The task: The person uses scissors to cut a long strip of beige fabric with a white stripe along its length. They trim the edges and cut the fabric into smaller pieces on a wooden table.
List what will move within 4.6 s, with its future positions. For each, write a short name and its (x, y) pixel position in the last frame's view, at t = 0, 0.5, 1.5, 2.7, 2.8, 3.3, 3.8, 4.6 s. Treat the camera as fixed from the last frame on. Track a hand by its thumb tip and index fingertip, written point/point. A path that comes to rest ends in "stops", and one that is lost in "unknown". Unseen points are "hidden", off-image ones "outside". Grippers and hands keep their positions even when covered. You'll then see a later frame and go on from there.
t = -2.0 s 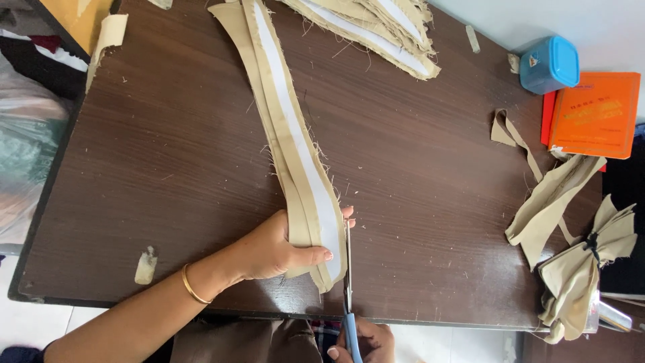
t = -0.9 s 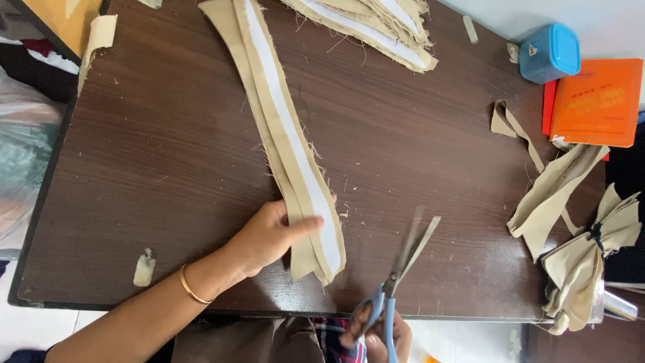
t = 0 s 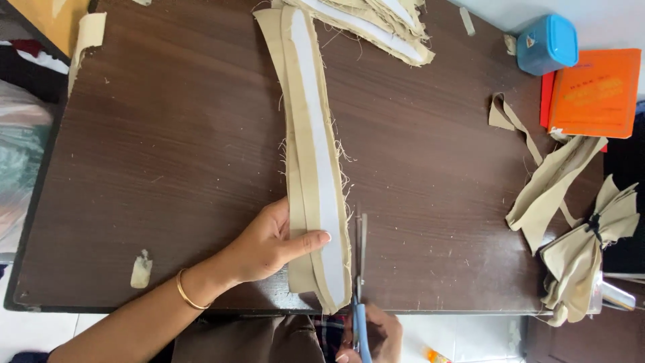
blue-handled scissors: (360, 292) (350, 292) (351, 279) (351, 279) (354, 282) (355, 275) (350, 275) (355, 263)
beige fabric strip with white stripe: (312, 156) (314, 159) (321, 163) (328, 172) (327, 174) (333, 188) (332, 192) (335, 197)
left hand: (326, 239)/(339, 209) (328, 241)/(340, 217) (331, 248)/(338, 228) (336, 258)/(341, 235) (336, 262)/(345, 226) (341, 271)/(355, 223) (339, 272)/(354, 220) (340, 280)/(353, 228)
right hand: (336, 353)/(342, 333) (325, 344)/(338, 332) (322, 330)/(339, 328) (325, 327)/(329, 319) (336, 336)/(327, 319) (335, 330)/(327, 309) (323, 316)/(329, 310) (328, 309)/(335, 306)

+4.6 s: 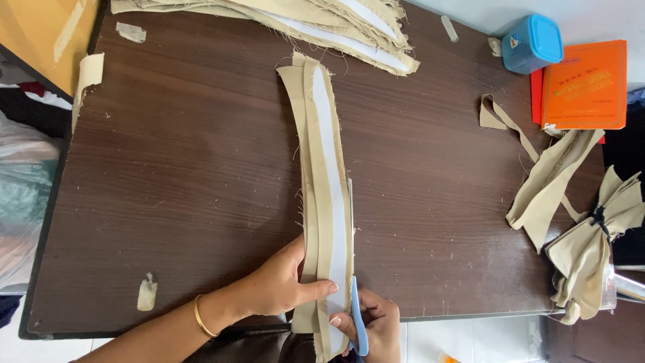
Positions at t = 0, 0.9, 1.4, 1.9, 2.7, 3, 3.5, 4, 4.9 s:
blue-handled scissors: (354, 270) (332, 308) (329, 300) (335, 307) (327, 282) (338, 285) (348, 274) (356, 268) (339, 236)
beige fabric strip with white stripe: (328, 207) (288, 218) (291, 222) (290, 220) (295, 230) (293, 231) (290, 243) (307, 283) (305, 285)
left hand: (337, 287)/(347, 236) (296, 207)/(307, 194) (302, 215)/(299, 231) (299, 215)/(313, 203) (303, 219)/(318, 206) (301, 218)/(316, 204) (299, 220)/(306, 213) (301, 187)/(302, 164) (316, 202)/(319, 182)
right hand: (330, 317)/(337, 315) (336, 346)/(348, 342) (311, 360)/(335, 346) (326, 355)/(335, 357) (306, 347)/(320, 336) (310, 344)/(321, 334) (307, 309)/(325, 305) (322, 351)/(354, 287) (299, 308)/(334, 293)

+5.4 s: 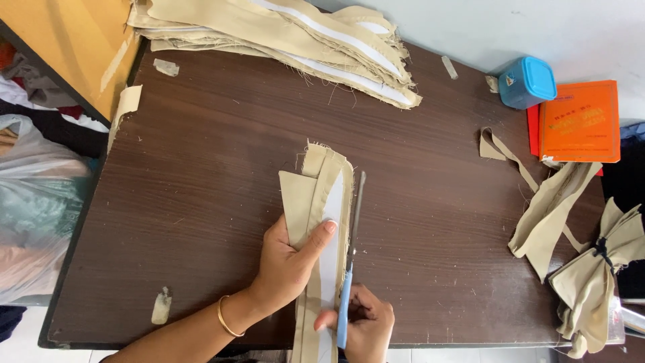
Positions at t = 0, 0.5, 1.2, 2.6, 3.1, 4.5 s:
blue-handled scissors: (351, 257) (354, 258) (362, 265) (469, 157) (431, 155) (380, 212)
beige fabric strip with white stripe: (319, 305) (320, 311) (319, 313) (268, 110) (297, 140) (260, 112)
left hand: (330, 226)/(331, 205) (335, 234)/(338, 220) (334, 235)/(335, 217) (240, 117)/(252, 89) (383, 181)/(403, 154) (350, 142)/(357, 155)
right hand: (312, 318)/(340, 317) (316, 325)/(345, 322) (323, 324)/(341, 321) (441, 201)/(436, 188) (391, 196)/(404, 186) (384, 272)/(363, 253)

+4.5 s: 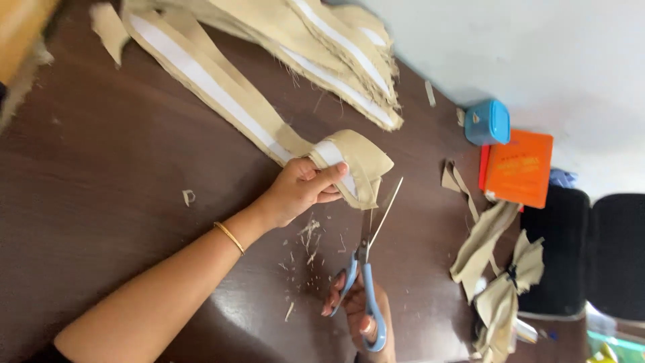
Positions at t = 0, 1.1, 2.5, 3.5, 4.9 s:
blue-handled scissors: (364, 250) (355, 259) (445, 218) (450, 230) (364, 242)
beige fabric strip with white stripe: (242, 113) (257, 119) (300, 162) (311, 191) (258, 212)
left hand: (344, 170)/(346, 182) (354, 188)/(365, 195) (382, 230)/(390, 237) (384, 215)/(364, 229) (399, 179)/(348, 222)
right hand: (367, 326)/(337, 287) (343, 333)/(327, 292) (381, 230)/(399, 225) (388, 236)/(409, 233) (330, 310)/(331, 270)

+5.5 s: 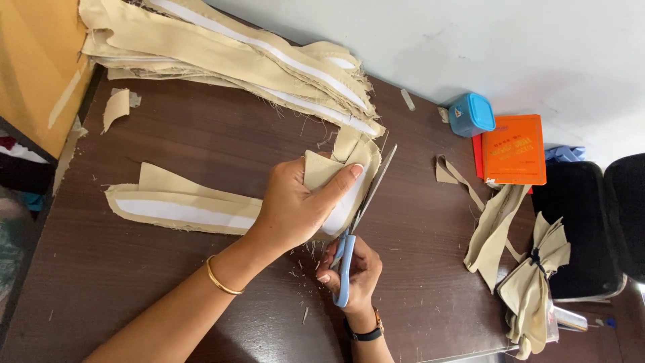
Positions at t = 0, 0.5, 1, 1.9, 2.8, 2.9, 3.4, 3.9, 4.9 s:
beige fabric strip with white stripe: (242, 215) (238, 212) (230, 211) (244, 225) (228, 222) (226, 223) (203, 221) (189, 220) (184, 220)
left hand: (355, 170)/(320, 205) (353, 167)/(321, 201) (350, 164)/(311, 197) (366, 181)/(352, 199) (357, 177)/(316, 198) (356, 177)/(324, 198) (345, 175)/(308, 195) (341, 181)/(310, 198) (336, 180)/(288, 186)
right hand: (320, 274)/(328, 263) (316, 258)/(332, 263) (319, 254)/(336, 264) (337, 282)/(339, 262) (329, 258)/(339, 269) (328, 259)/(339, 270) (326, 257)/(338, 270) (343, 280)/(345, 269) (331, 256)/(351, 269)

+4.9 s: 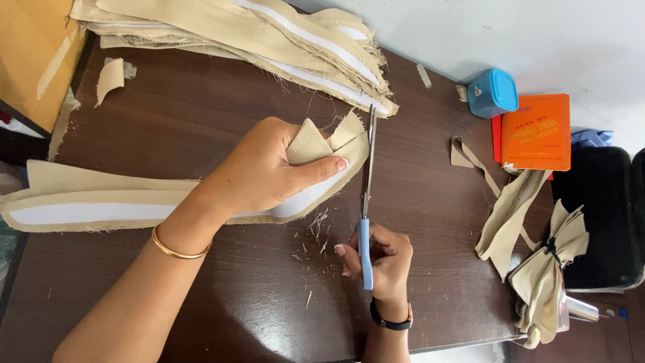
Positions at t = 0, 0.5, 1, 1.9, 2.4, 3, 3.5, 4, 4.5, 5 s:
blue-handled scissors: (365, 209) (403, 187) (421, 194) (322, 217) (316, 223) (314, 221) (318, 222) (316, 221) stops
beige fabric strip with white stripe: (173, 204) (189, 199) (246, 202) (129, 159) (121, 166) (126, 166) (134, 167) (138, 165) (143, 166) (146, 166)
left hand: (342, 163)/(288, 169) (350, 219)/(365, 180) (345, 207)/(361, 215) (265, 164)/(281, 184) (287, 158)/(307, 190) (289, 167)/(313, 193) (297, 172)/(315, 178) (294, 179)/(304, 171) (292, 174)/(307, 169) (291, 172)/(309, 168)
right hand: (334, 244)/(356, 258) (359, 222)/(371, 220) (365, 218)/(381, 218) (330, 278)/(310, 251) (323, 296)/(309, 259) (322, 298)/(306, 256) (337, 297)/(310, 257) (324, 301)/(307, 257) (309, 289)/(307, 262) (300, 276)/(304, 262)

